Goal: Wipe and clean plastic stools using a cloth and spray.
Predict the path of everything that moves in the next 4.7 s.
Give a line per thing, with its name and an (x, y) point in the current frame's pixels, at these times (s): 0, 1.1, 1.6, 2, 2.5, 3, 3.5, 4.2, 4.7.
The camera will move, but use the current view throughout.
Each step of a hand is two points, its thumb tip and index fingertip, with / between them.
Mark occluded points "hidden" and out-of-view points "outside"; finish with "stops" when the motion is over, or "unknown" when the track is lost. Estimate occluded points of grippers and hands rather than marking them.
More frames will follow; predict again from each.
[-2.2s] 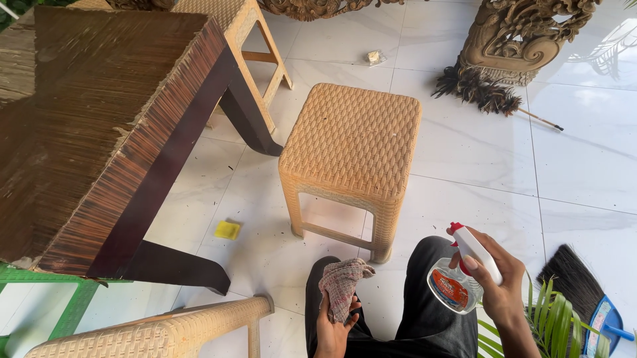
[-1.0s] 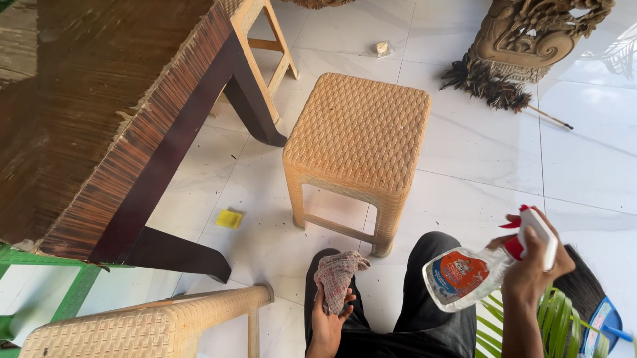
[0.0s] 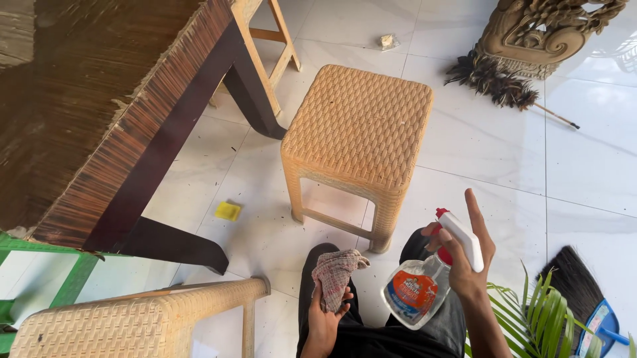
clear spray bottle with red and white trigger: (428, 278) (442, 272) (436, 268) (433, 264) (504, 242) (495, 287) stops
pinkish-gray checked cloth: (335, 274) (337, 274) (341, 273) (341, 271) (338, 271) (358, 267) (420, 262) (404, 147) (379, 82)
tan woven plastic stool: (357, 130) (357, 130) (357, 130) (357, 130) (357, 130) (357, 130) (357, 130) (355, 142) (375, 139)
left hand: (315, 283)/(339, 282) (317, 282)/(341, 280) (321, 281)/(347, 282) (322, 280)/(347, 281) (325, 278)/(340, 278) (345, 278)/(356, 272) (388, 280)/(385, 269) (308, 138)/(306, 150) (329, 137)/(333, 153)
right hand: (445, 232)/(469, 191) (468, 222)/(457, 211) (439, 221)/(437, 211) (433, 219)/(446, 201) (520, 214)/(546, 217) (466, 295)/(502, 310) (433, 255)/(441, 234) (389, 164)/(403, 126) (370, 88)/(382, 62)

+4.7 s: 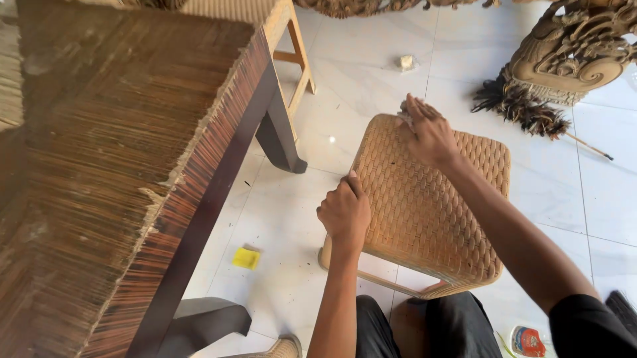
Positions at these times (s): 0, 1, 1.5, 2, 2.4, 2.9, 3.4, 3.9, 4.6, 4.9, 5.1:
pinkish-gray checked cloth: (408, 113) (412, 188) (387, 215) (439, 127) (396, 204) (475, 194) (409, 173) (479, 118) (476, 138) (440, 160) (405, 120)
tan woven plastic stool: (428, 201) (426, 183) (436, 180) (446, 195) (458, 192) (456, 197) (457, 191) (465, 167) (431, 150) (420, 125) (437, 124)
left hand: (353, 174)/(354, 188) (350, 159)/(339, 168) (357, 158)/(340, 163) (366, 163)/(350, 171) (348, 147)/(350, 181) (351, 146)/(350, 182) (367, 164)/(348, 175) (360, 173)/(338, 186) (322, 164)/(322, 187) (339, 117)/(338, 139) (366, 102)/(368, 123)
right hand: (398, 120)/(411, 91) (423, 207)/(403, 185) (396, 230)/(382, 204) (440, 137)/(429, 115) (421, 216)/(391, 189) (476, 206)/(472, 169) (419, 199)/(404, 176) (479, 124)/(483, 108) (469, 149)/(475, 127) (436, 179)/(439, 146) (403, 143)/(401, 111)

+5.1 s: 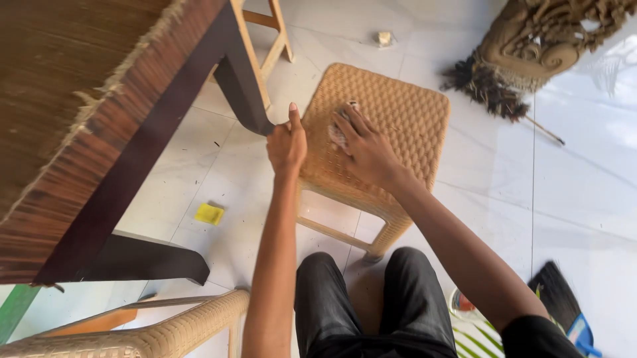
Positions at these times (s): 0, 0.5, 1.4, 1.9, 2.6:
pinkish-gray checked cloth: (340, 127) (333, 181) (305, 146) (396, 234) (342, 169)
tan woven plastic stool: (370, 137) (380, 142) (398, 160) (403, 157) (404, 157)
left hand: (296, 107)/(302, 129) (300, 89)/(308, 110) (303, 172)/(297, 162) (374, 244)/(378, 240) (318, 157)/(318, 154)
right hand: (339, 153)/(335, 118) (336, 203)/(322, 182) (396, 195)/(408, 161) (394, 187)/(408, 152) (392, 190)/(405, 155)

